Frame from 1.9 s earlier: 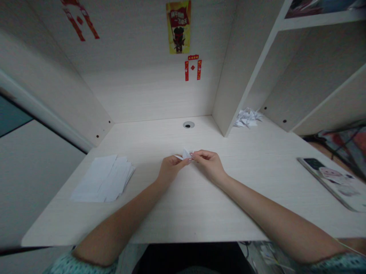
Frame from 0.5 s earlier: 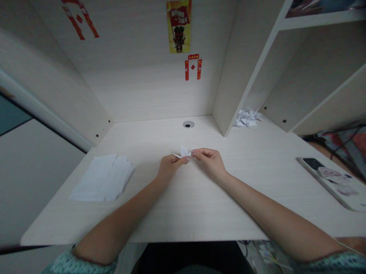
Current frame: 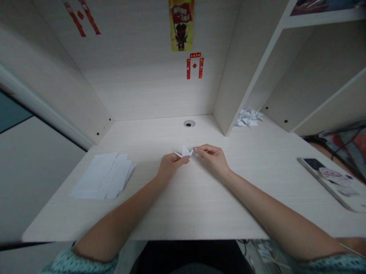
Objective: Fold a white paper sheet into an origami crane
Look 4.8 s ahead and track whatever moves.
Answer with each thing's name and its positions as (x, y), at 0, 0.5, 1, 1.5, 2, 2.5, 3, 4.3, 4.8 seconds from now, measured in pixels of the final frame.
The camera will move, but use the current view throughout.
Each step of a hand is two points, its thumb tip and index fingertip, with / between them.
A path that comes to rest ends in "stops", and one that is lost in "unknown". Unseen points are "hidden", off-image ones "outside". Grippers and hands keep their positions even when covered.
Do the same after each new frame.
right hand: (196, 149)/(194, 150) (195, 151)/(193, 151) (195, 151)/(191, 151) (193, 155)/(191, 155) (192, 156)/(189, 154) (192, 155)/(191, 157) (191, 154)/(191, 159) (196, 149)/(195, 151) (194, 152)/(193, 156)

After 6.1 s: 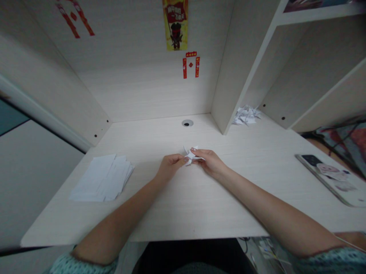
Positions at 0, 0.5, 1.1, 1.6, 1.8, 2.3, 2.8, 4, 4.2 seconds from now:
white origami crane: (190, 156) (188, 155) (188, 158) (187, 158) (189, 157) (186, 152) (203, 148) (263, 167) (263, 167)
left hand: (189, 159)/(187, 166) (179, 150)/(187, 162) (185, 160)/(190, 154) (183, 159)/(189, 152) (184, 160)/(189, 154) (178, 157)/(183, 150) (186, 158)/(184, 145) (187, 156)/(188, 151) (185, 155)/(190, 153)
right hand: (192, 150)/(190, 157) (196, 152)/(189, 149) (193, 155)/(189, 155) (193, 155)/(189, 155) (194, 152)/(190, 152) (198, 145)/(193, 141) (209, 141)/(208, 143) (272, 147)/(266, 145) (203, 150)/(199, 150)

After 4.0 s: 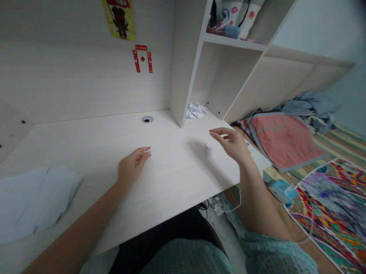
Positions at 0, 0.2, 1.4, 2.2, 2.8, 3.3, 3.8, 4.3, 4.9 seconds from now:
white paper sheet with printed text: hidden hidden (61, 191) (144, 151) (146, 151) (142, 149) (144, 148) (142, 156) (140, 155)
left hand: (149, 154)/(150, 149) (146, 153)/(152, 150) (76, 182)/(64, 173) (135, 153)/(139, 151) (138, 153)/(137, 150) (133, 152)/(132, 148) (140, 155)/(139, 151) (134, 153)/(132, 146) (132, 154)/(133, 148)
right hand: (211, 135)/(209, 134) (163, 145)/(160, 146) (147, 165)/(144, 159) (152, 149)/(150, 148) (156, 146)/(154, 143) (160, 143)/(159, 134) (150, 154)/(150, 152) (149, 163)/(148, 162) (150, 164)/(146, 163)

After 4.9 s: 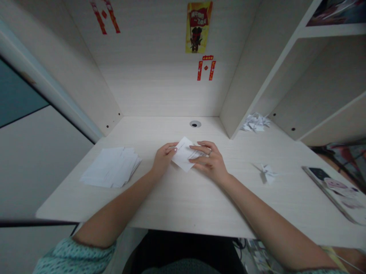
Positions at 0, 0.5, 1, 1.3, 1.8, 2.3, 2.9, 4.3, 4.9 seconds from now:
left hand: (179, 150)/(179, 145) (179, 149)/(180, 143) (184, 154)/(186, 149) (187, 154)/(186, 146) (185, 155)/(187, 147) (186, 155)/(187, 148) (186, 155)/(186, 146) (180, 149)/(179, 144) (178, 147)/(176, 143)
right hand: (192, 165)/(190, 163) (191, 162)/(193, 160) (194, 153)/(196, 151) (192, 155)/(194, 145) (194, 154)/(192, 148) (193, 155)/(192, 148) (194, 154)/(193, 147) (192, 153)/(190, 151) (196, 150)/(194, 148)

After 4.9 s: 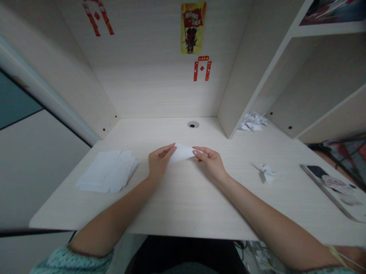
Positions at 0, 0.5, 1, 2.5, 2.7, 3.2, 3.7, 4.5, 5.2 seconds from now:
left hand: (176, 149)/(174, 145) (175, 148)/(170, 142) (182, 153)/(176, 149) (181, 152)/(181, 159) (181, 153)/(181, 160) (190, 160)/(190, 161) (189, 162)/(185, 169) (189, 160)/(189, 162) (180, 152)/(182, 156)
right hand: (194, 151)/(192, 149) (198, 148)/(196, 141) (190, 157)/(192, 165) (192, 154)/(192, 165) (191, 156)/(190, 160) (191, 156)/(191, 162) (195, 152)/(195, 159) (192, 153)/(195, 164) (192, 153)/(195, 164)

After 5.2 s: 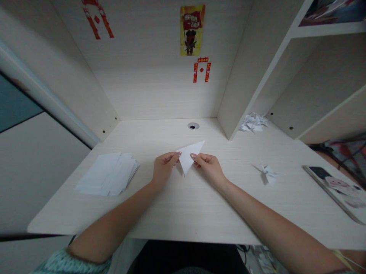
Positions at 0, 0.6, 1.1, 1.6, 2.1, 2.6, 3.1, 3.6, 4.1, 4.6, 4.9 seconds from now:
white paper sheet with printed text: (187, 157) (190, 156) (185, 165) (182, 166) (171, 154) (172, 152) (176, 155) (180, 155) (181, 156) stops
left hand: (181, 154)/(182, 158) (183, 155)/(182, 163) (186, 159)/(184, 166) (183, 157)/(179, 166) (170, 147)/(171, 152) (171, 147)/(172, 150) (174, 149)/(178, 149) (170, 145)/(180, 147) (172, 150)/(179, 146) (182, 157)/(183, 153) (179, 154)/(179, 150)
right hand: (193, 155)/(196, 166) (195, 154)/(196, 164) (187, 163)/(189, 172) (184, 167)/(187, 174) (183, 170)/(183, 176) (188, 162)/(188, 157) (189, 165)/(185, 153) (193, 158)/(188, 156) (196, 158)/(197, 158) (196, 158)/(198, 156) (195, 163)/(185, 155)

